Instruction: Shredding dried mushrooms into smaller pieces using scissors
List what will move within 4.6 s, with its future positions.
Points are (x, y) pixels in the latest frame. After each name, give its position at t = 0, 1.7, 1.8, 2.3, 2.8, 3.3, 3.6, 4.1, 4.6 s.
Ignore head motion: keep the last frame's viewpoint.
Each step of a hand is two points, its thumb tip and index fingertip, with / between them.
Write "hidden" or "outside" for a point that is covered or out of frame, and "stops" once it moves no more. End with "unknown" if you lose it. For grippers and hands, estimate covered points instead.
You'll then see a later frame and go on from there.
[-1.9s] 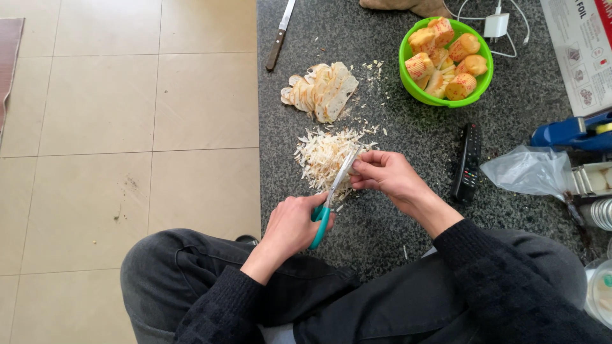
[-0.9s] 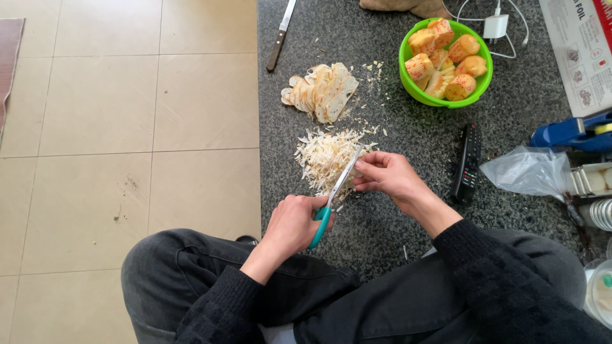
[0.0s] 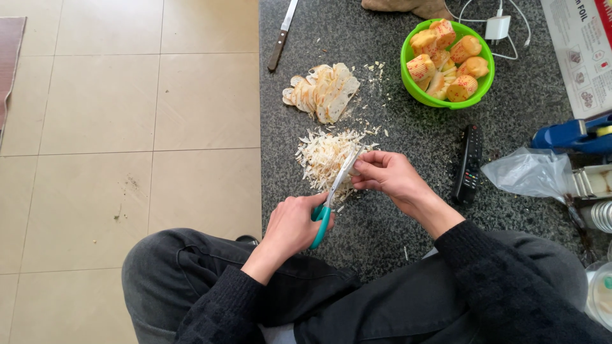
teal-handled scissors: (330, 199) hidden (312, 193) (319, 203) (335, 212) (333, 202) stops
pale dried mushroom slice: (353, 168) (349, 162) (348, 160) (355, 169) (367, 183) (354, 165) (356, 167) stops
right hand: (354, 163)/(353, 164) (352, 156)/(352, 155) (349, 159)/(350, 158) (355, 166)/(355, 167) (371, 178)/(369, 176) (359, 164)/(357, 164) stops

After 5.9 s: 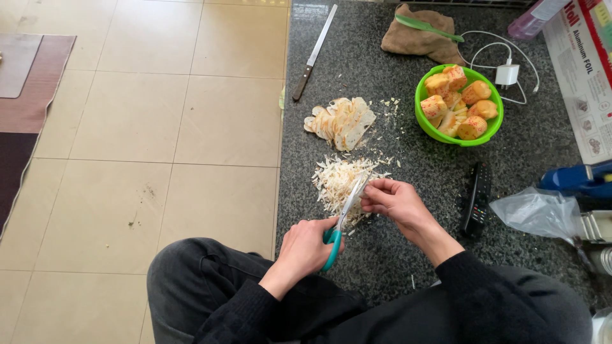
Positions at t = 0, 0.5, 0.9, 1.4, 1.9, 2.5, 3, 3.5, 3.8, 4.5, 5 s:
left hand: (348, 243)/(342, 221) (346, 244)/(343, 228) (346, 244)/(344, 235) (347, 242)/(342, 222) (348, 244)/(343, 222) (345, 244)/(344, 229) (346, 244)/(344, 237) (349, 241)/(345, 220) (348, 242)/(343, 222) stops

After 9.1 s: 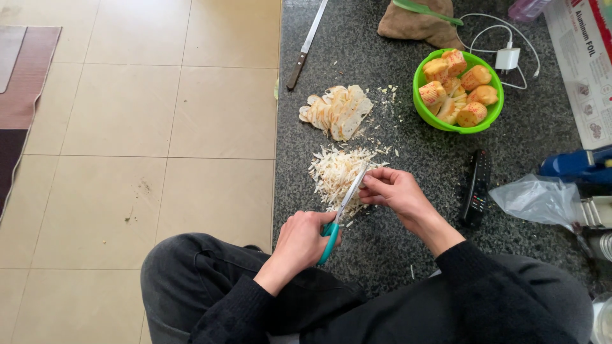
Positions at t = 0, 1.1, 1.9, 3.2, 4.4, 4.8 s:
teal-handled scissors: (338, 215) (337, 215) (338, 217) (401, 270) (334, 196) (335, 201)
pale dried mushroom slice: (361, 183) (360, 183) (362, 185) (441, 282) (367, 237) (367, 237)
black remote control: (475, 187) (475, 187) (475, 187) (475, 187) (503, 180) (561, 152)
left hand: (343, 235)/(341, 218) (343, 236)/(340, 215) (342, 237)/(341, 225) (402, 290)/(402, 280) (339, 218)/(331, 195) (340, 218)/(331, 194)
right hand: (362, 178)/(361, 179) (363, 179)/(361, 179) (363, 179)/(362, 180) (435, 278)/(435, 280) (474, 180)/(488, 187) (534, 136)/(537, 145)

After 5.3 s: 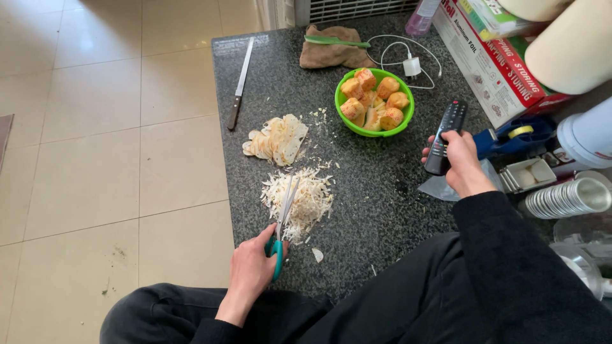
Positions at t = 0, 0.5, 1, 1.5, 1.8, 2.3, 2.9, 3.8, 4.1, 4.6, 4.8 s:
teal-handled scissors: (279, 227) (280, 231) (282, 230) (281, 232) (281, 231) (281, 230) (281, 230) (284, 228) (287, 233) (290, 238) (290, 237)
pale dried mushroom slice: (318, 255) (318, 255) (318, 255) (318, 255) (318, 255) (318, 255) (316, 254) (310, 205) stops
black remote control: (446, 137) (478, 151) (517, 191) (475, 229) (470, 226) stops
left hand: (286, 245)/(277, 224) (286, 246)/(278, 224) (289, 249)/(280, 226) (289, 249)/(280, 226) (288, 249)/(281, 226) (286, 252)/(280, 228) (273, 255)/(277, 226) (296, 244)/(286, 227) (296, 248)/(288, 230) (299, 255)/(291, 234) (299, 254)/(292, 235)
right hand: (443, 134)/(444, 133) (469, 144)/(483, 146) (529, 195)/(495, 180) (479, 257)/(488, 242) (481, 260)/(486, 242) (364, 194)/(363, 190) (322, 261)/(323, 246) (308, 196)/(312, 196) stops

